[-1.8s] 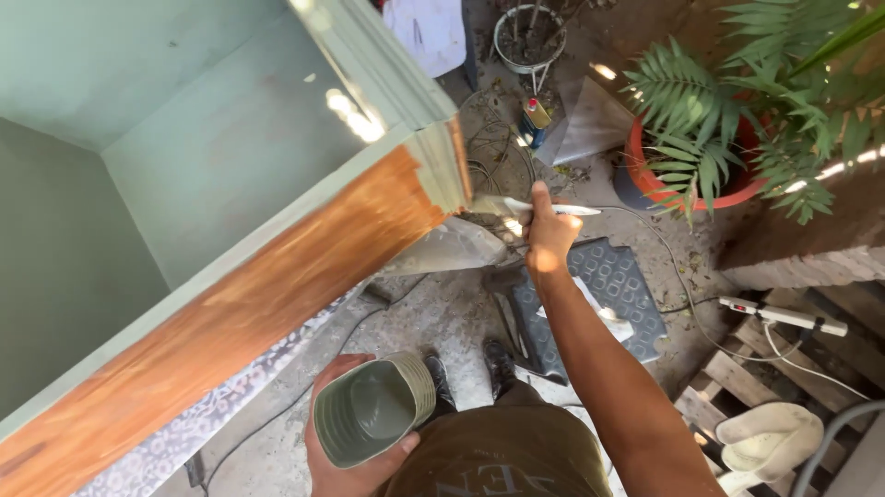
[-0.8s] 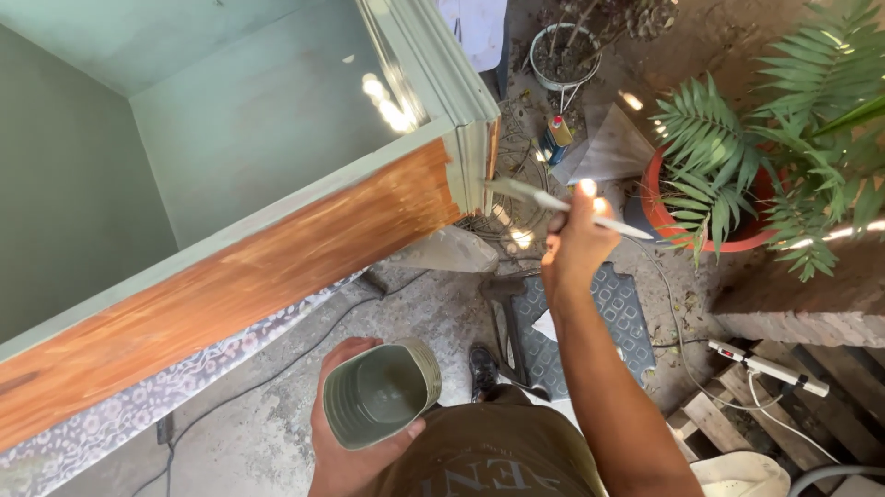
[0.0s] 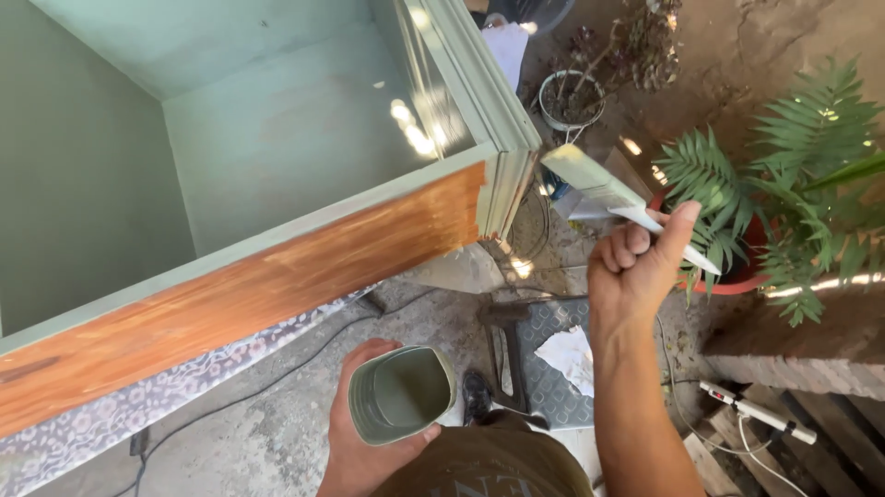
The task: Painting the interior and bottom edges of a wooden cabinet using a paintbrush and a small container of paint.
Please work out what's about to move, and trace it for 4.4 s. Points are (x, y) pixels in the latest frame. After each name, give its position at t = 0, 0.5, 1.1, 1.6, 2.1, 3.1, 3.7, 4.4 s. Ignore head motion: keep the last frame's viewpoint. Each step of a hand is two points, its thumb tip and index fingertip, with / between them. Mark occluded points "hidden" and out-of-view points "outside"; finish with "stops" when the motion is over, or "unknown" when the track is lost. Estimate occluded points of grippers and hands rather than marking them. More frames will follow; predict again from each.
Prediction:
white-handled paintbrush: (629, 207) (631, 201) (589, 230) (533, 254) (519, 251) (502, 283) (499, 268) (488, 280)
small container of green paint: (401, 393) (386, 390) (382, 391) (341, 389) (293, 385) (248, 407) (252, 401) (256, 402)
left hand: (438, 426)/(391, 348) (421, 429)/(375, 347) (415, 425)/(373, 344) (372, 423)/(337, 341) (318, 427)/(296, 339) (275, 438)/(257, 357) stops
right hand: (691, 205)/(650, 222) (677, 205)/(645, 223) (572, 261)/(581, 261) (513, 273)/(516, 270) (503, 269)/(500, 265) (510, 282)/(510, 282) (499, 273)/(500, 266) (489, 281)/(491, 278)

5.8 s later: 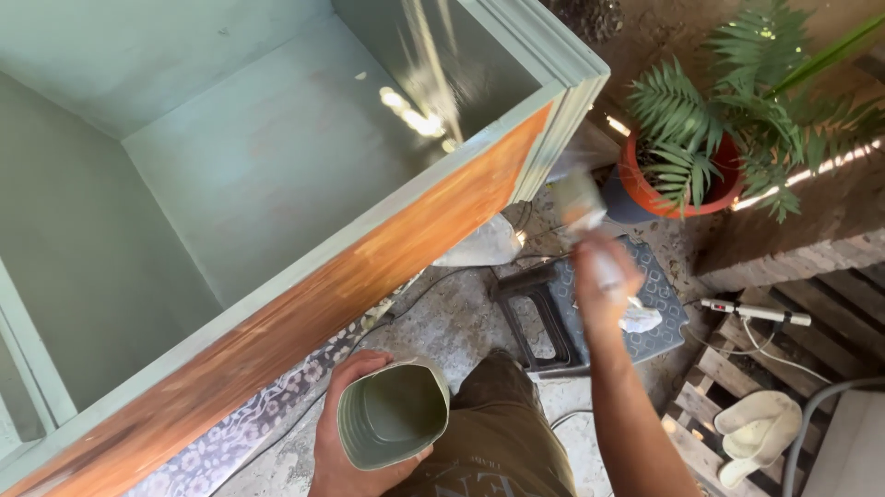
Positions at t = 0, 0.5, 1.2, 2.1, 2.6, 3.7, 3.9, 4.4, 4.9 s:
white-handled paintbrush: (589, 228) (581, 219) (613, 215) (645, 181) (661, 170) (633, 163) (647, 187) (650, 147) (634, 172)
small container of green paint: (393, 414) (394, 415) (406, 422) (394, 435) (412, 431) (453, 473) (475, 475) (439, 478) (422, 479)
left hand: (433, 441)/(383, 361) (435, 444)/(384, 365) (442, 455)/(394, 370) (429, 468)/(378, 384) (452, 465)/(398, 380) outside/(435, 423) outside/(456, 422) (454, 487)/(426, 432) (444, 486)/(419, 431)
right hand: (587, 243)/(578, 240) (575, 236)/(569, 228) (620, 215)/(613, 206) (655, 188)/(649, 179) (666, 179)/(661, 170) (633, 162)/(628, 158) (646, 190)/(644, 187) (646, 148)/(645, 139) (640, 167)/(637, 166)

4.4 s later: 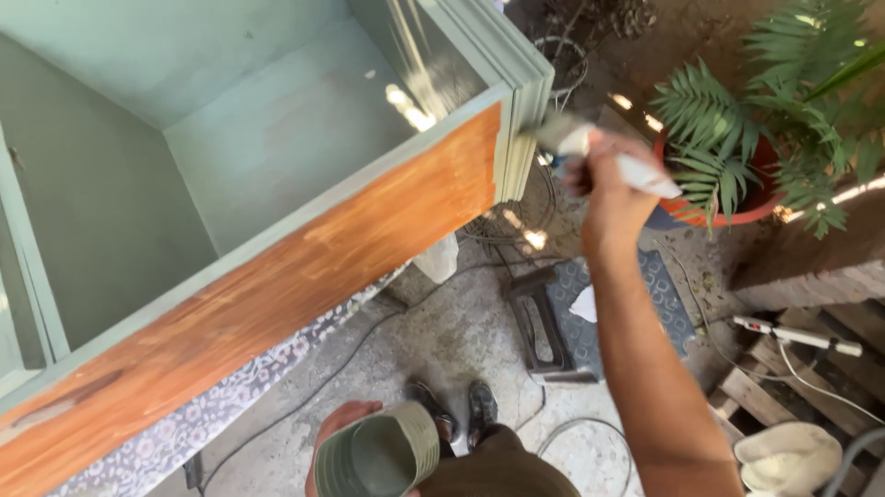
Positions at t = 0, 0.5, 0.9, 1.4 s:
white-handled paintbrush: (600, 149) (588, 174) (625, 159) (609, 191)
left hand: (388, 462)/(373, 409) (382, 461)/(369, 408) outside/(369, 420) (399, 491)/(350, 406)
right hand: (594, 150)/(597, 141) (593, 169)/(593, 168) (630, 162)/(627, 163) (604, 205)/(619, 199)

